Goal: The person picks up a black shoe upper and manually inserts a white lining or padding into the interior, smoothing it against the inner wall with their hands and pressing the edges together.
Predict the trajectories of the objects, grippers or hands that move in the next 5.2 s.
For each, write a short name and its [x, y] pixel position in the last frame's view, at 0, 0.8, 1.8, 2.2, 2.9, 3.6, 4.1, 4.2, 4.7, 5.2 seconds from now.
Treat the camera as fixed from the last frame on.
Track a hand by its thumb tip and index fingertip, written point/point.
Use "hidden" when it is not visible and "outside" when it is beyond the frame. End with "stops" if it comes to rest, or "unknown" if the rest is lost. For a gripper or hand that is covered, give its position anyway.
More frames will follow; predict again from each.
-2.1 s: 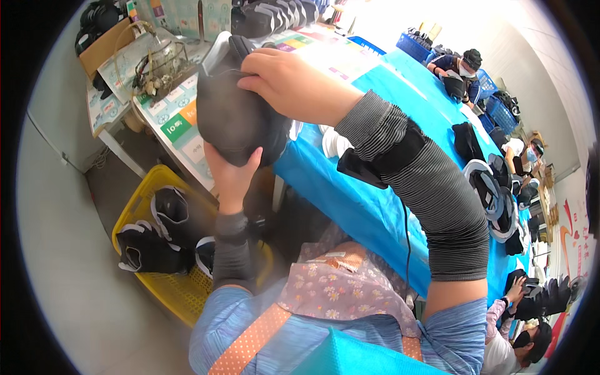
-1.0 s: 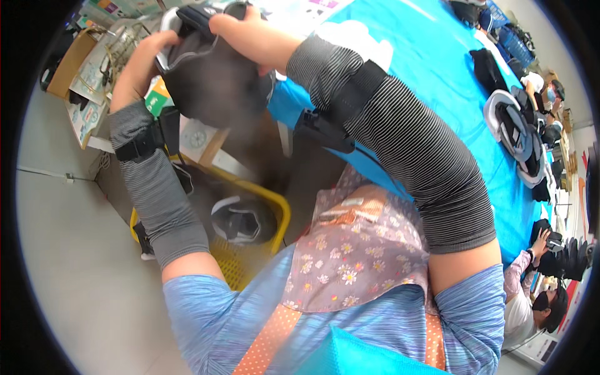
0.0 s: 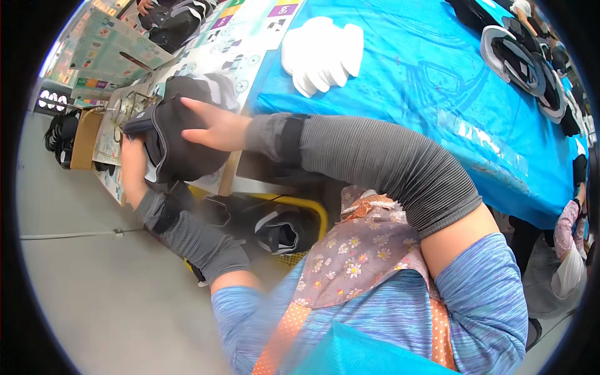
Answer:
black shoe upper with grey toe lining: [512, 59] [512, 59] [471, 54] [455, 116] [471, 107] stops
white heel padding insert: hidden hidden hidden [323, 52] [315, 49] [465, 157] [480, 135] [481, 127] [481, 150] [467, 182]
left hand: [139, 132]/[137, 121] [318, 99]/[311, 78] [376, 110]/[372, 94] [347, 67]/[337, 52] [301, 38]/[294, 46] [436, 121]/[444, 126] [455, 144]/[491, 128] [449, 140]/[486, 123] [466, 171]/[505, 122] [461, 171]/[491, 177]
right hand: [182, 140]/[184, 99] [462, 104]/[452, 92] [492, 69]/[488, 72] [484, 105]/[478, 105] [513, 156]/[514, 128] [487, 175]/[491, 164] [472, 131]/[477, 132] [464, 131]/[472, 128] [468, 162]/[478, 129] [475, 192]/[464, 133]

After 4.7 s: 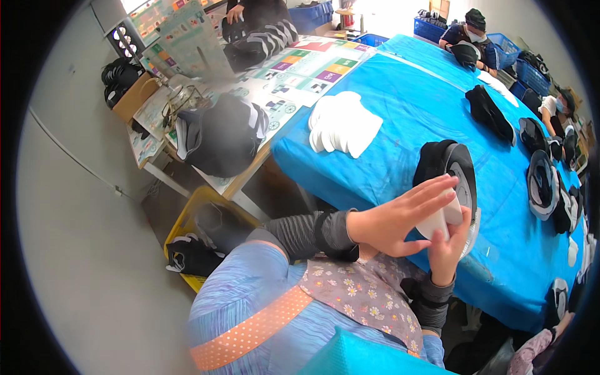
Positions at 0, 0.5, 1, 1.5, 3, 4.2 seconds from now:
black shoe upper with grey toe lining: [447, 183] [447, 183] [439, 198] [409, 227] [413, 218] [413, 216]
white heel padding insert: [439, 216] [422, 239] [511, 222] [490, 217] [418, 181] [412, 177]
left hand: [426, 233]/[457, 191] [421, 232]/[443, 238] [449, 136]/[447, 111] [429, 176]/[434, 160] [413, 166]/[418, 158] [409, 178]/[420, 162]
right hand: [430, 226]/[449, 206] [431, 252]/[435, 207] [510, 249]/[515, 220] [466, 247]/[505, 217] [407, 213]/[436, 203] [399, 212]/[433, 192]

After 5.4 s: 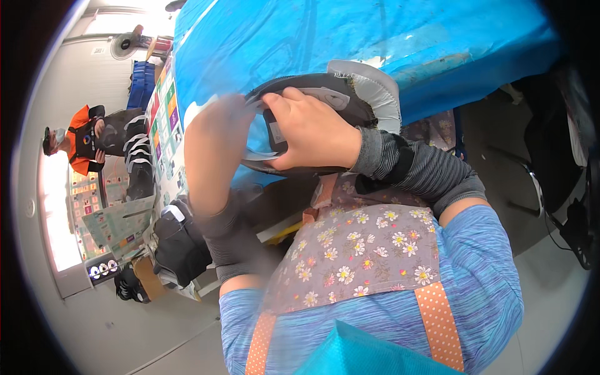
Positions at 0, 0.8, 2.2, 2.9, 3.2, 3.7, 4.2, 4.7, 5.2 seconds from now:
black shoe upper with grey toe lining: [314, 120] [310, 122] [312, 125] [305, 115] [289, 146] [311, 138] [312, 141] [316, 137] [318, 137]
white heel padding insert: [251, 141] [238, 132] [242, 141] [239, 133] hidden hidden hidden hidden hidden
left hand: [246, 113]/[238, 104] [214, 151]/[232, 114] [223, 149]/[228, 117] [245, 141]/[226, 115] [235, 111]/[236, 75] [258, 83]/[251, 81] [263, 89]/[249, 92] [255, 98]/[243, 105] [261, 92]/[250, 94]
right hand: [275, 158]/[268, 100] [287, 162]/[271, 160] [289, 179]/[267, 168] [275, 175]/[279, 148] [269, 82]/[259, 66] [293, 65]/[295, 65] [283, 71]/[283, 68] [291, 64]/[294, 61] [292, 65]/[290, 61]

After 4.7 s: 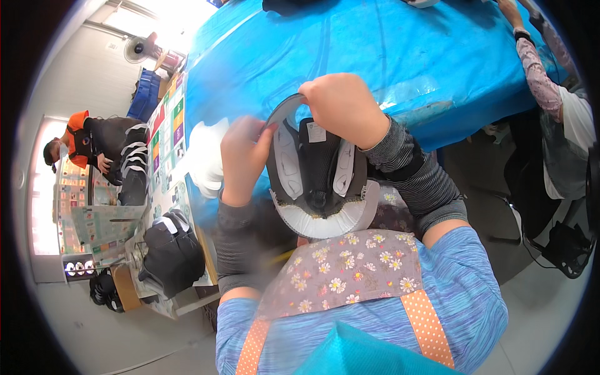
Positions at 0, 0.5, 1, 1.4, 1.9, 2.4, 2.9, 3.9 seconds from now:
left hand: [271, 125]/[259, 130] [279, 121]/[269, 121] [280, 121]/[274, 124] [276, 130]/[272, 129] [270, 137]/[266, 138] [267, 144]/[262, 143] [266, 148]/[261, 139] [264, 136]/[253, 125]
right hand: [308, 101]/[310, 98] [309, 102]/[309, 99] [321, 99]/[320, 99] [326, 107]/[327, 106] [326, 113]/[330, 112] [332, 116]/[336, 113] [332, 113]/[338, 112] [331, 110]/[342, 105]

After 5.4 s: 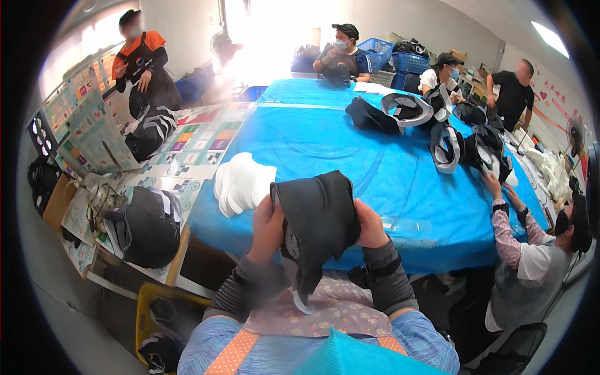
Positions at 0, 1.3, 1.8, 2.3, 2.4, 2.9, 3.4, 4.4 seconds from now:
black shoe upper with grey toe lining: [315, 225] [217, 222] [142, 221] [141, 211] [143, 211] [146, 231] [157, 220] [152, 221]
left hand: [284, 200]/[292, 194] [141, 253]/[113, 262] [161, 233]/[135, 240] [165, 241]/[140, 244] [164, 242]/[139, 245] [98, 224]/[96, 206] [130, 195]/[130, 184] [121, 193]/[125, 189]
right hand: [355, 199]/[329, 201] [234, 222]/[238, 188] [110, 211]/[114, 187] [132, 258]/[133, 250] [132, 249]/[133, 241] [119, 217]/[129, 178] [151, 200]/[164, 194] [202, 234]/[208, 221]

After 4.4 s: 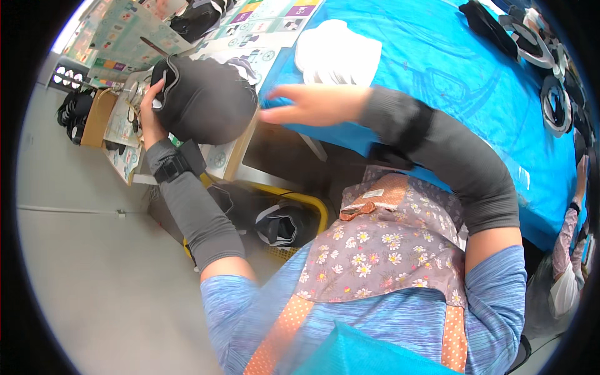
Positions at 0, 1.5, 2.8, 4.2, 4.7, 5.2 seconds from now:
black shoe upper with grey toe lining: [204, 101] [194, 92] stops
white heel padding insert: [352, 54] [352, 54] [352, 54] [406, 110] [399, 99] [411, 119]
left hand: [161, 79]/[168, 74] [200, 62]/[190, 63] [293, 35]/[279, 29] [390, 101]/[417, 110] [426, 111]/[432, 95] [436, 135]/[449, 112]
right hand: [266, 114]/[277, 97] [442, 208]/[435, 197] [443, 201]/[437, 193] [465, 150]/[465, 140] [436, 142]/[448, 138] [436, 148]/[455, 143]

